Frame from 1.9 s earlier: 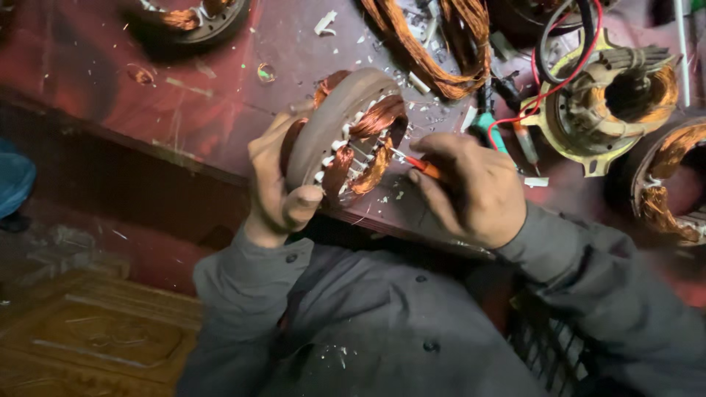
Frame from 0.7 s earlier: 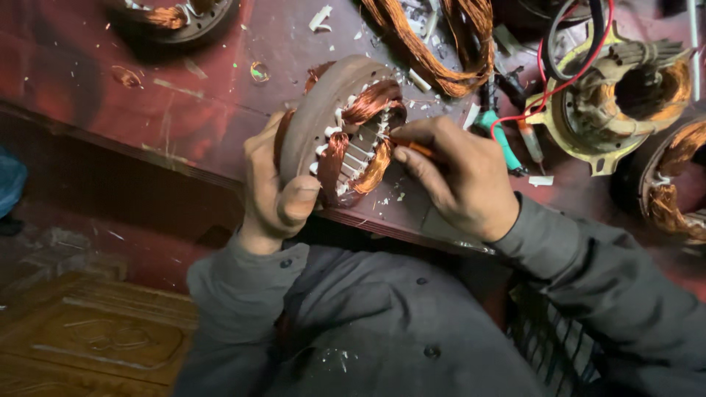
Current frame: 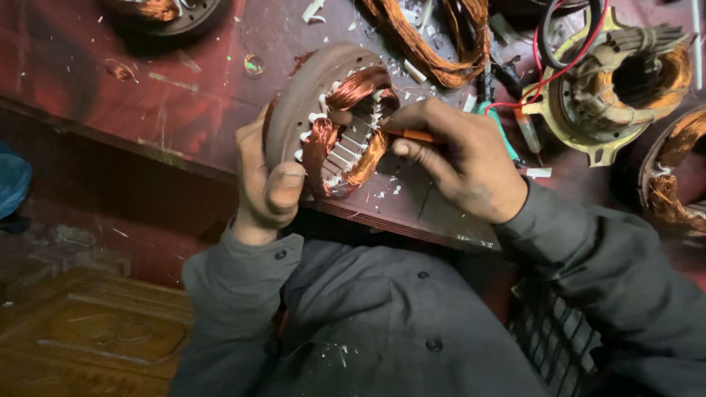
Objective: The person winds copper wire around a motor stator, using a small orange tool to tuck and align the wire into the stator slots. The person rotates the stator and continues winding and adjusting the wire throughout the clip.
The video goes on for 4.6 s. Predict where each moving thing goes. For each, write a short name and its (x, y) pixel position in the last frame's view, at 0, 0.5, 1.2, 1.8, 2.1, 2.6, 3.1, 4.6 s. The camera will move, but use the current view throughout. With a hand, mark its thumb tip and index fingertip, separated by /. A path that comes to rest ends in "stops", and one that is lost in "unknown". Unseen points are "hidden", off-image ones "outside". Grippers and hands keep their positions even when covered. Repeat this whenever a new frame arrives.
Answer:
motor stator with copper coils and white slot liners: (331, 121) (333, 126) (329, 122) (327, 125) (331, 133) (334, 132) (330, 123) (336, 140)
small orange screwdriver: (417, 136) (412, 142) (406, 147) (412, 138) (410, 143) hidden hidden (413, 151)
left hand: (298, 171)/(319, 105) (298, 174)/(312, 109) (297, 173)/(315, 104) (289, 173)/(316, 110) (301, 190)/(309, 114) (311, 189)/(313, 117) (306, 178)/(315, 111) (320, 204)/(310, 122)

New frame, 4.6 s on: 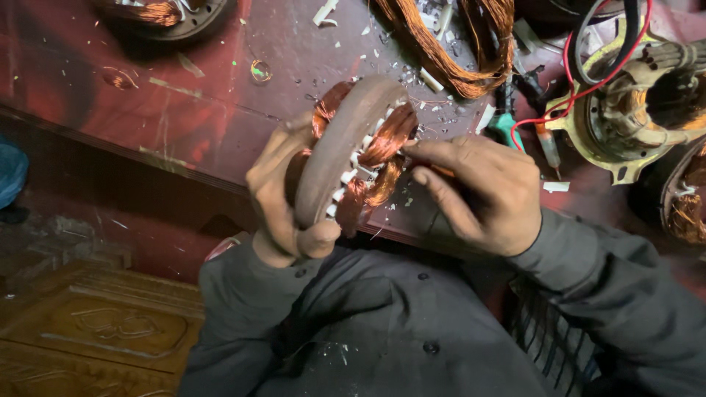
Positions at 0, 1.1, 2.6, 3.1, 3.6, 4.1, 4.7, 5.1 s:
motor stator with copper coils and white slot liners: (352, 154) (352, 158) (375, 159) (369, 155) (371, 157) (370, 161) (370, 158) (376, 153)
small orange screwdriver: (435, 168) (408, 200) hidden (414, 183) (410, 187) hidden hidden hidden
left hand: (334, 230)/(322, 130) (331, 234)/(337, 144) (398, 224)/(358, 154) (388, 226)/(353, 161) (394, 228)/(354, 146) (393, 230)/(346, 150) (397, 227)/(350, 151) (401, 227)/(355, 148)
right hand: (419, 170)/(415, 146) (424, 197)/(405, 155) (419, 170)/(419, 143) (411, 195)/(408, 161) (415, 201)/(408, 161) (419, 172)/(417, 145) (414, 163)/(415, 143) (413, 163)/(415, 141)

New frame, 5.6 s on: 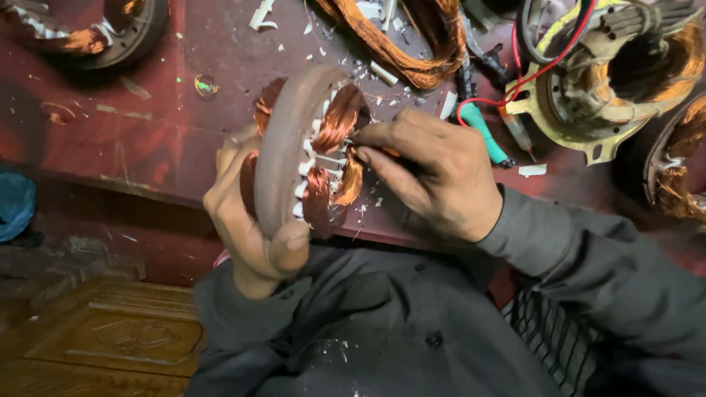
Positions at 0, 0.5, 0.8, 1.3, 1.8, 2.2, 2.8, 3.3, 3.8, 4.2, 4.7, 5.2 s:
motor stator with copper coils and white slot liners: (306, 150) (302, 148) (305, 150) (307, 153) (304, 153) (310, 157) (300, 143) (324, 158) (316, 167) (320, 165) (322, 167) (322, 175)
small orange screwdriver: hidden hidden hidden hidden hidden (377, 149) (392, 190) (390, 157) hidden hidden hidden hidden
left hand: (305, 226)/(280, 137) (297, 221)/(276, 135) (296, 219)/(268, 139) (313, 227)/(284, 145) (298, 223)/(281, 143) (317, 242)/(270, 139) (302, 221)/(282, 144) (342, 236)/(298, 147) (336, 249)/(307, 161) (335, 244)/(299, 171) (348, 250)/(295, 152) (326, 267)/(279, 154)
right hand: (367, 156)/(363, 137) (363, 157)/(359, 138) (361, 156)/(360, 136) (354, 157)/(360, 140) (364, 157)/(361, 133) (358, 164)/(371, 130) (383, 195)/(384, 174) (392, 172)/(382, 149) (376, 181)/(368, 160) (389, 158)/(402, 147) (391, 170)/(399, 139) (407, 188)/(381, 148)

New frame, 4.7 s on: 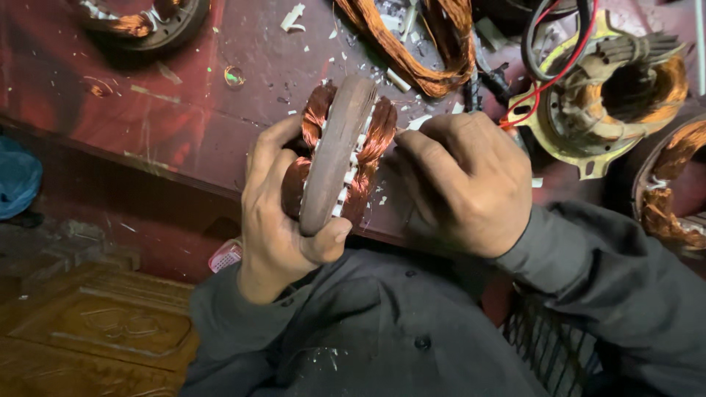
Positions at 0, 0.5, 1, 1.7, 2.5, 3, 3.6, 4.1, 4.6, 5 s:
motor stator with copper coils and white slot liners: (339, 154) (338, 161) (336, 167) (302, 129) (332, 140) (323, 139) (328, 149) (342, 166) (336, 168) (336, 160)
left hand: (359, 227)/(313, 142) (338, 240)/(297, 143) (322, 251)/(322, 171) (228, 181)/(268, 112) (289, 219)/(269, 122) (279, 220)/(264, 119) (298, 248)/(267, 133) (344, 274)/(305, 162) (324, 127)/(323, 69) (342, 114)/(337, 73)
right hand: (399, 165)/(409, 134) (410, 185)/(391, 145) (409, 184)/(409, 158) (414, 162)/(410, 151) (396, 216)/(352, 198) (391, 224)/(367, 212) (398, 281)/(372, 269) (378, 170)/(400, 148) (379, 167)/(394, 135) (378, 160)/(398, 139)

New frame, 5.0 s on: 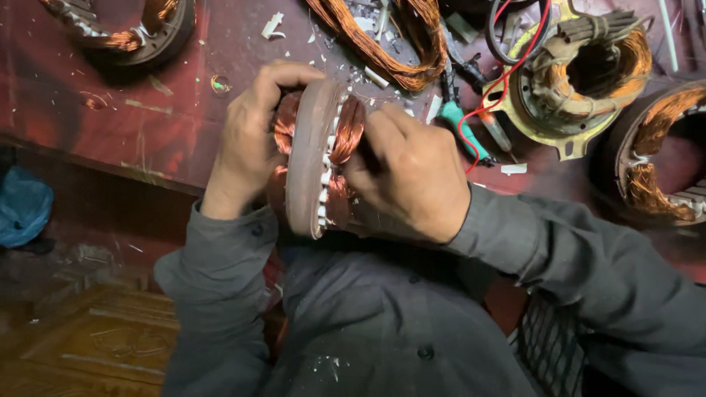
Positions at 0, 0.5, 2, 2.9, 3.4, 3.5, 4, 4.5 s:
motor stator with copper coils and white slot liners: (314, 158) (320, 156) (308, 172) (309, 188) (301, 179) stops
left hand: (318, 115)/(307, 78) (326, 134)/(302, 83) (336, 154)/(314, 82) (321, 193)/(280, 139) (293, 172)/(275, 125) (292, 165)/(276, 123) (292, 166)/(278, 132) (290, 158)/(272, 120)
right hand: (354, 155)/(368, 133) (364, 171)/(367, 130) (355, 158)/(355, 132) (366, 166)/(350, 134) (365, 160)/(349, 134) (364, 159)/(350, 131) (357, 162)/(351, 136) (358, 156)/(355, 134)

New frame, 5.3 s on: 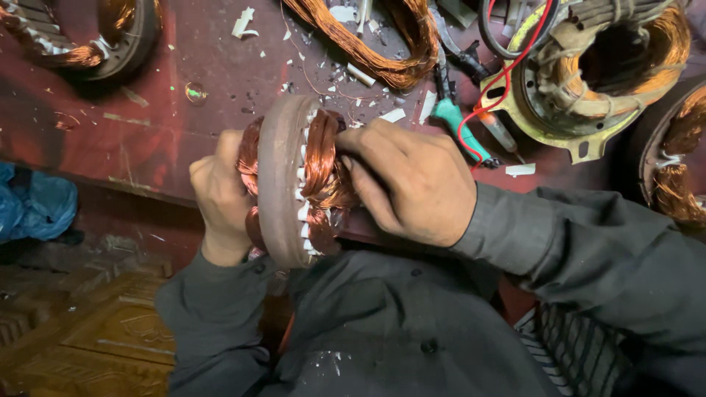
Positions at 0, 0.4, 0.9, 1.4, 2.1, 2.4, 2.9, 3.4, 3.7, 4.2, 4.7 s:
left hand: (286, 159)/(262, 137) (303, 166)/(273, 118) (291, 161)/(271, 125) (306, 169)/(273, 128) (313, 169)/(281, 126) (291, 158)/(269, 131) (306, 172)/(274, 126) (305, 167)/(284, 120) (312, 168)/(287, 120) (316, 173)/(292, 125) (301, 168)/(283, 130)
right hand: (349, 163)/(341, 141) (348, 207)/(342, 199) (362, 183)/(358, 150) (360, 200)/(346, 160) (364, 250)/(332, 227) (370, 179)/(357, 150) (362, 198)/(348, 158) (370, 211)/(343, 187) (365, 223)/(345, 210) (379, 203)/(345, 188) (368, 241)/(332, 227)

